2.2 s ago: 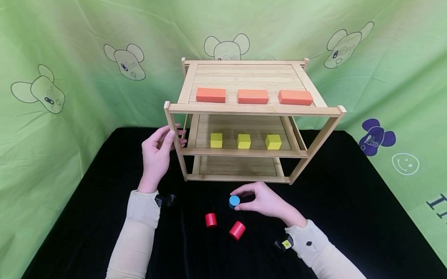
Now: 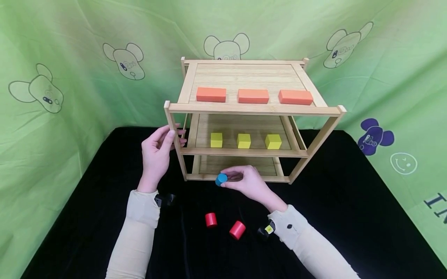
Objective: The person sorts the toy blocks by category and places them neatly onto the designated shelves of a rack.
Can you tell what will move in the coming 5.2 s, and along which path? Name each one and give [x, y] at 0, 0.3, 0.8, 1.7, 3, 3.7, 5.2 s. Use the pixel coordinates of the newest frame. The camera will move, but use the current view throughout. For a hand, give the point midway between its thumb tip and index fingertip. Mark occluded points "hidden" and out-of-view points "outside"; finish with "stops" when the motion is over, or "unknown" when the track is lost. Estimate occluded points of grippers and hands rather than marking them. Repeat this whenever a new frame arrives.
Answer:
blue cylinder block: [221, 179] [219, 176] [217, 170] stops
right hand: [233, 179] [230, 176] [228, 170] [228, 166] [228, 190] [223, 210] [220, 222]

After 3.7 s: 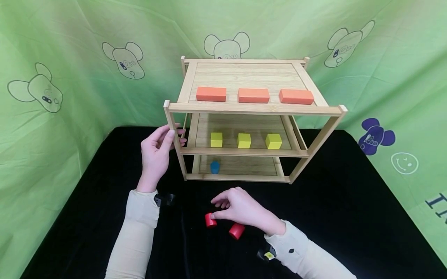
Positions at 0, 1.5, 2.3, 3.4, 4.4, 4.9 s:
red cylinder block: [210, 220] [210, 224] [213, 212] [221, 199] [229, 187] [234, 180]
right hand: [223, 210] [220, 222] [223, 213] [231, 199] [240, 187] [245, 180]

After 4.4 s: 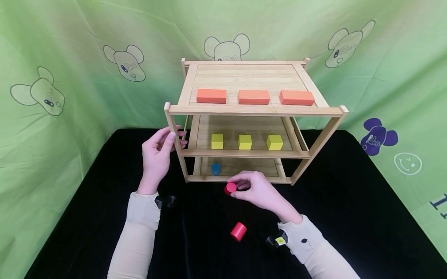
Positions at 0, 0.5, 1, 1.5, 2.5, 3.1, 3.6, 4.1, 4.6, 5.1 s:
red cylinder block: [230, 188] [235, 182] [238, 177] [241, 173] [242, 170] stops
right hand: [241, 188] [246, 181] [250, 176] [253, 174] [255, 169] [255, 169] [255, 169] [251, 176] [252, 186] [255, 187]

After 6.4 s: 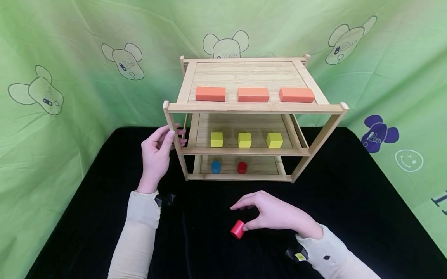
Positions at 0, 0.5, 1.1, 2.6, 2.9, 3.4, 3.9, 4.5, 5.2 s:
red cylinder block: [238, 229] [238, 229] [238, 230] [238, 214] [240, 209] [245, 203] [249, 196] [253, 189] [259, 181]
right hand: [249, 218] [248, 226] [249, 229] [250, 214] [251, 211] [257, 203] [260, 195] [265, 188] [271, 180]

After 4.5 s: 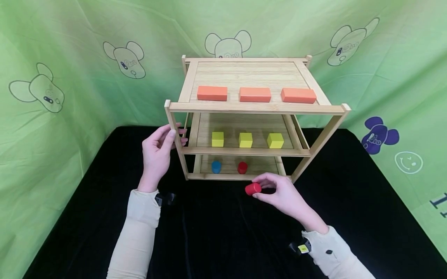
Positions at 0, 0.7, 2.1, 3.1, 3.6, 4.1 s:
red cylinder block: [253, 189] [259, 181] [268, 172] [270, 168] stops
right hand: [265, 188] [271, 181] [281, 172] [282, 168] stops

